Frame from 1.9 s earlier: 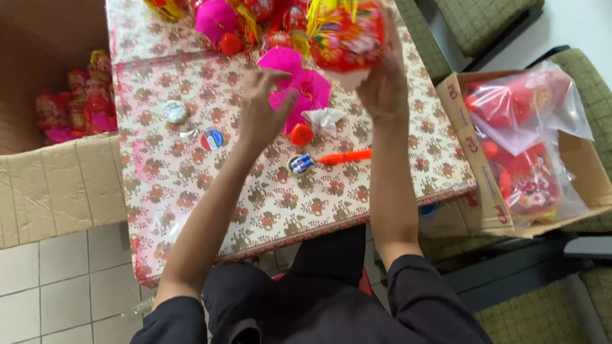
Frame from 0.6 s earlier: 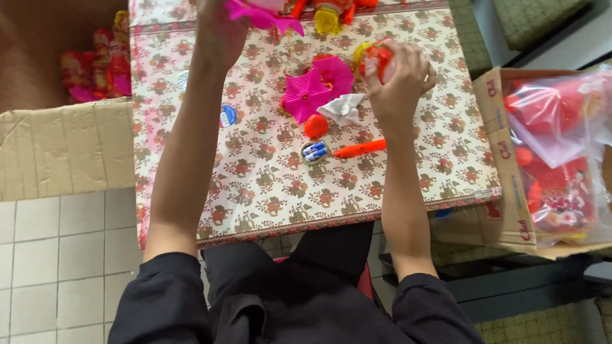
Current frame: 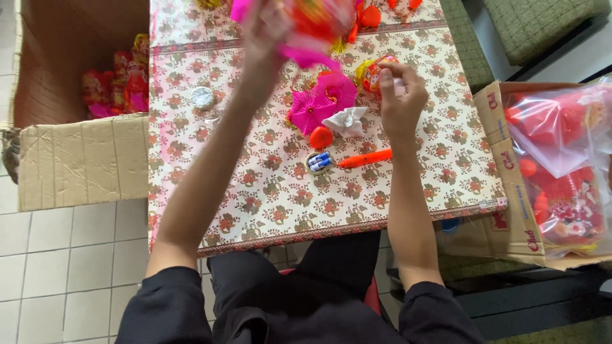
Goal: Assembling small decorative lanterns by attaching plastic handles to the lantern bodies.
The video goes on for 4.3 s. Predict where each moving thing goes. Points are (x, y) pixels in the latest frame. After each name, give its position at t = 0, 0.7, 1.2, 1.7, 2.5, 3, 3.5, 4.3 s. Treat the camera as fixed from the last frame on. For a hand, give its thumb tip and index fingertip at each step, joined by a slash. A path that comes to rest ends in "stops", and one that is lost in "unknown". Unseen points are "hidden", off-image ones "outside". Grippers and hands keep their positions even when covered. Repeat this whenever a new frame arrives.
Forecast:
red lantern with pink roof: (314, 23) (442, 53) (427, 68) (421, 67) (437, 68) (437, 68) hidden hidden
large cardboard box of lanterns: (81, 96) (81, 96) (81, 96) (81, 96) (78, 121) (92, 129) (99, 157) (83, 192)
left hand: (289, 24)/(292, 4) (233, 137)/(236, 119) (228, 145)/(231, 150) (112, 144)/(120, 138) (154, 123)/(141, 115) (146, 146)/(146, 137) (152, 206)/(150, 194) (86, 218)/(99, 220)
right hand: (384, 71)/(380, 66) (442, 60)/(464, 54) (449, 60)/(450, 70) (444, 61)/(447, 62) (486, 76)/(484, 87) unknown

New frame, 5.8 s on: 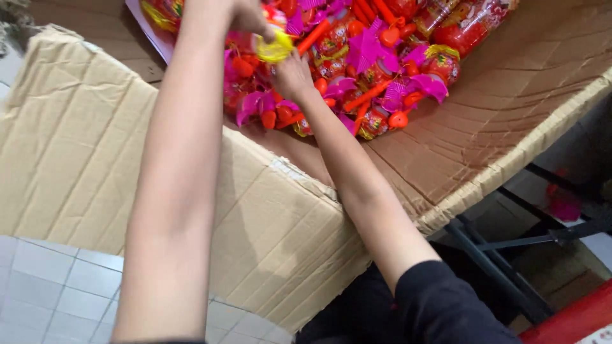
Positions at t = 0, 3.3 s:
red lantern with pink roof and yellow fringe: (271, 29) outside

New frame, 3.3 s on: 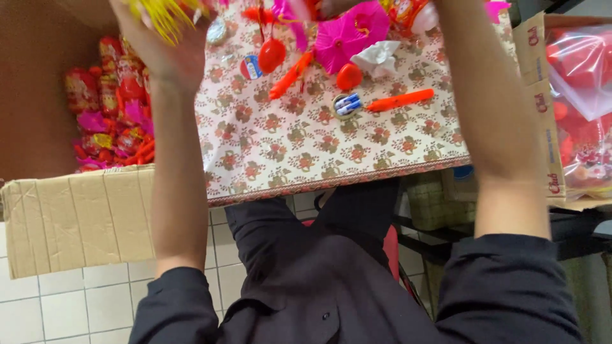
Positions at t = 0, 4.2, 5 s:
red lantern body with white top: (409, 13) hidden (466, 28)
red lantern with pink roof and yellow fringe: (182, 11) (236, 74) (248, 72)
pink plastic lantern roof: (349, 36) (468, 21) (431, 23)
left hand: outside (422, 61)/(427, 22) (279, 67)/(253, 15)

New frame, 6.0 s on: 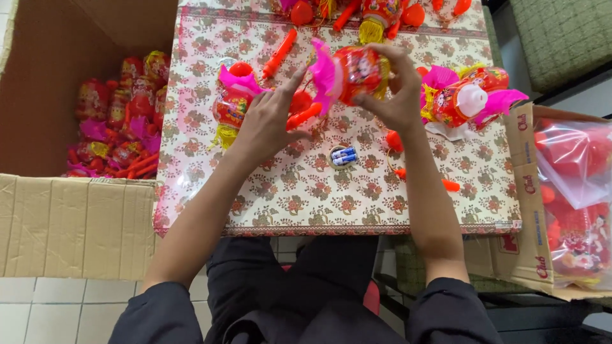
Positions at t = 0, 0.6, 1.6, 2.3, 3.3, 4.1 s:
red lantern with pink roof and yellow fringe: (352, 75) (405, 41) (377, 87) (387, 86) stops
orange-red plastic handle tube: (301, 117) (294, 131) (300, 118) (296, 117) (291, 108) (293, 111)
small orange-red handle cap: (317, 108) (297, 100) (322, 113) (326, 116) (335, 108) (336, 109)
left hand: (311, 137)/(299, 67) (297, 106)/(303, 90) (307, 123)/(307, 109) (305, 128)/(307, 111) (301, 118)/(286, 75) (299, 121)/(292, 89)
right hand: (356, 94)/(372, 50) (414, 63)/(430, 24) (367, 76)/(372, 55) (318, 124)/(319, 111) (326, 117)/(329, 101) (328, 118)/(331, 101)

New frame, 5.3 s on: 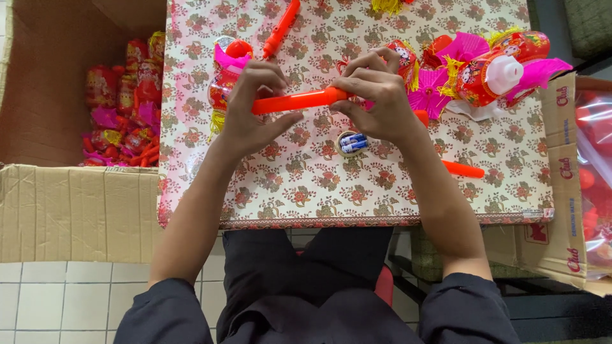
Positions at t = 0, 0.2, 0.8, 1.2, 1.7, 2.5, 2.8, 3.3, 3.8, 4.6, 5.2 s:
orange-red plastic handle tube: (290, 101) (288, 103) (291, 102) (293, 101) (290, 99) (270, 87) (281, 91) (291, 105) (300, 107) (302, 106) (245, 82)
small orange-red handle cap: (337, 95) (335, 96) (337, 93) (335, 95) (334, 91) (318, 118) stops
blue and white battery: (353, 140) (353, 140) (353, 140) (353, 140) (353, 140) (353, 140) (351, 140) (351, 106) (347, 90) hidden hidden
left hand: (303, 113)/(282, 84) (295, 103)/(283, 86) (302, 109)/(283, 96) (288, 97)/(284, 92) (285, 89)/(290, 103) (263, 85)/(287, 92) (282, 90)/(298, 97) (301, 116)/(309, 98) (315, 117)/(317, 98) (315, 112)/(323, 106) (228, 83)/(263, 73)
right hand: (327, 106)/(330, 87) (327, 108)/(331, 87) (330, 105)/(333, 84) (326, 104)/(331, 85) (327, 100)/(331, 80) (313, 122)/(322, 107) (356, 140)/(370, 137) (353, 110)/(356, 103) (357, 96)/(368, 94) (323, 106)/(319, 102) (359, 147)/(363, 140)

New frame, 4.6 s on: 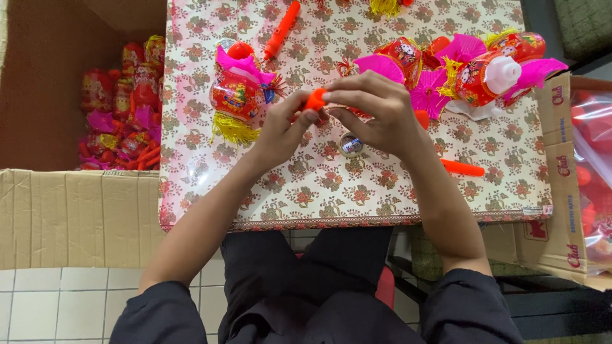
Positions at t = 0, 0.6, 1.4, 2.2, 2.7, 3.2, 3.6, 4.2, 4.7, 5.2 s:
orange-red plastic handle tube: (306, 105) (251, 81) (314, 109) (290, 90) (298, 100) (293, 109) (294, 106) (297, 106) (298, 106) (295, 83)
small orange-red handle cap: (321, 118) (321, 118) (321, 118) (321, 118) (331, 82) (329, 101) (325, 100) (326, 102) (329, 102) (344, 84)
blue and white battery: (351, 145) (353, 142) (350, 89) (295, 71) (320, 89) hidden hidden hidden hidden hidden
left hand: (320, 111)/(327, 106) (234, 83)/(267, 73) (324, 115)/(327, 108) (289, 94)/(307, 86) (306, 100)/(313, 100) (309, 120)/(305, 100) (307, 115)/(304, 93) (312, 116)/(309, 99) (310, 112)/(309, 98) (276, 76)/(277, 52)
right hand: (329, 105)/(325, 101) (362, 146)/(366, 139) (357, 93)/(372, 80) (324, 106)/(322, 94) (337, 89)/(335, 75) (334, 105)/(334, 96) (326, 110)/(328, 94) (328, 104)/(329, 93) (326, 109)/(328, 94) (341, 87)/(342, 74)

